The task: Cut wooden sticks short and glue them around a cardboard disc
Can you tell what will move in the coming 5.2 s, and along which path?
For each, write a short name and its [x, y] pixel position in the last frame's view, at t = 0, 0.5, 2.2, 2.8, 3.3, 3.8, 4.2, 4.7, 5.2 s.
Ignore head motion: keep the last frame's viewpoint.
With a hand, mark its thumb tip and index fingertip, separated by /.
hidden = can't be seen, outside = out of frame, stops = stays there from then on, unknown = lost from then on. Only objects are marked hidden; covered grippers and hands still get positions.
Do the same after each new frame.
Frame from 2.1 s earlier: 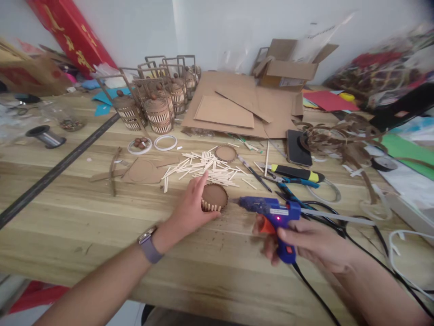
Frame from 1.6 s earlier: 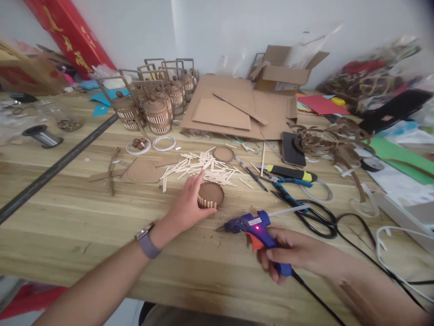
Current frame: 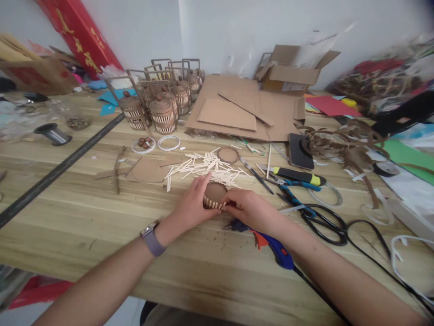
blue hot glue gun: [258, 231] [258, 231] [258, 231] [258, 231] [258, 225] [281, 211] [263, 216] [254, 217] [253, 218]

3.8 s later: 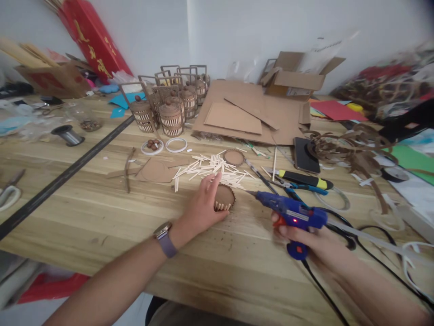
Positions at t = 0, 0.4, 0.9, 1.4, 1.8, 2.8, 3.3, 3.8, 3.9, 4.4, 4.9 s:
blue hot glue gun: [290, 211] [271, 216] [262, 218] [261, 219] [261, 220] [264, 225] [258, 225] stops
right hand: [275, 223]/[273, 220] [259, 223]/[260, 225] [253, 225]/[256, 231] [251, 224]/[255, 231] [251, 224]/[255, 231] [267, 229]/[262, 238] [255, 195]/[256, 200] [245, 181]/[244, 185] [247, 181]/[245, 185] [235, 201]/[234, 201] [232, 205]/[231, 208]

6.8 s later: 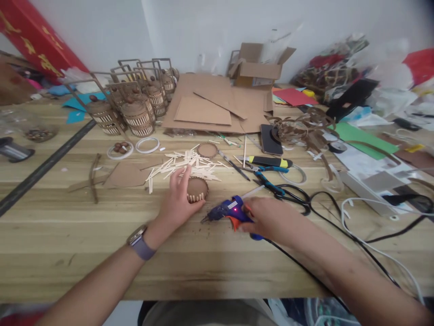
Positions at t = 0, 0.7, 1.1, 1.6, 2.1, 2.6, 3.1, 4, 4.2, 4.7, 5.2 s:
blue hot glue gun: [231, 208] [242, 188] [236, 201] [234, 202] [233, 202] [235, 200] [230, 211] stops
short wooden stick: hidden hidden hidden hidden hidden hidden hidden hidden [218, 179] [214, 194] [209, 192]
right hand: [240, 220]/[247, 216] [233, 199]/[235, 201] [231, 208]/[230, 210] [229, 208]/[230, 211] [228, 209]/[228, 209] [229, 205]/[227, 205] [231, 212]/[246, 230] [222, 181]/[222, 183] [226, 180]/[225, 183] [227, 191]/[223, 195] [214, 193]/[209, 192]

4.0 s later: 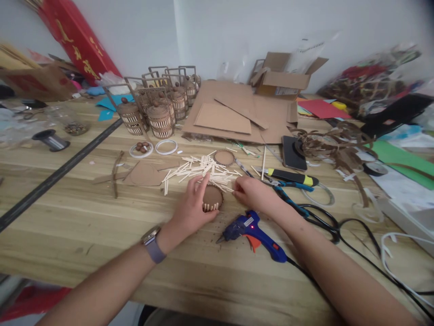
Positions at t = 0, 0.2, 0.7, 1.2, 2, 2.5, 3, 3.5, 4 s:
blue hot glue gun: [248, 225] [248, 225] [248, 225] [248, 225] [248, 225] [248, 225] [248, 225] [250, 228] [268, 195]
short wooden stick: hidden [234, 189] [229, 204] [224, 202] [220, 207] [220, 205] hidden hidden hidden
right hand: [237, 191]/[237, 194] [242, 192]/[241, 194] [243, 203]/[239, 207] [229, 203]/[224, 202] [223, 205]/[222, 209] [224, 205]/[222, 207] [243, 205]/[246, 207] [271, 248]/[272, 248] [266, 222]/[260, 215]

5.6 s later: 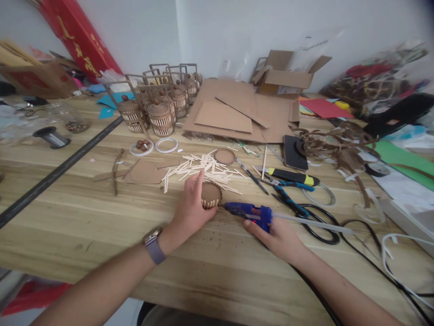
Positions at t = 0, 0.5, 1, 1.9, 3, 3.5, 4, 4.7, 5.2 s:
blue hot glue gun: [250, 213] [249, 213] [253, 210] [248, 230] [248, 230] [248, 230] [248, 230] [250, 227] [266, 191]
right hand: [244, 219]/[240, 220] [244, 219]/[240, 221] [246, 215]/[245, 222] [237, 189]/[238, 193] [226, 206]/[224, 207] [221, 202]/[220, 207] [220, 202]/[219, 203] [269, 248]/[272, 247] [265, 217]/[257, 205]

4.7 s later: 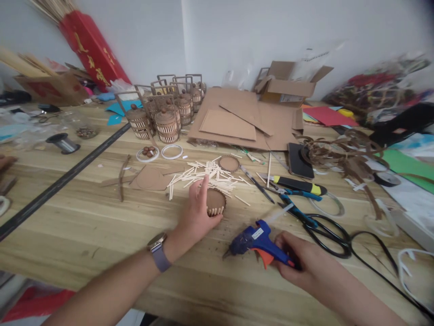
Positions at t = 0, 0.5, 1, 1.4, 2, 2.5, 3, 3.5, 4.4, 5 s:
blue hot glue gun: [256, 237] [273, 200] [266, 212] [259, 222] [256, 223] [256, 223] [259, 233] [253, 240] stops
short wooden stick: hidden hidden hidden [242, 200] [242, 200] [242, 200] [242, 200] [241, 201] [227, 210] [224, 210]
right hand: [277, 260]/[280, 260] [272, 228]/[263, 214] [258, 220]/[262, 231] [251, 228]/[248, 230] [249, 229]/[251, 236] [249, 230]/[249, 236] [257, 232]/[264, 263] [249, 202]/[248, 201] [228, 211]/[226, 213] [226, 210]/[225, 214]

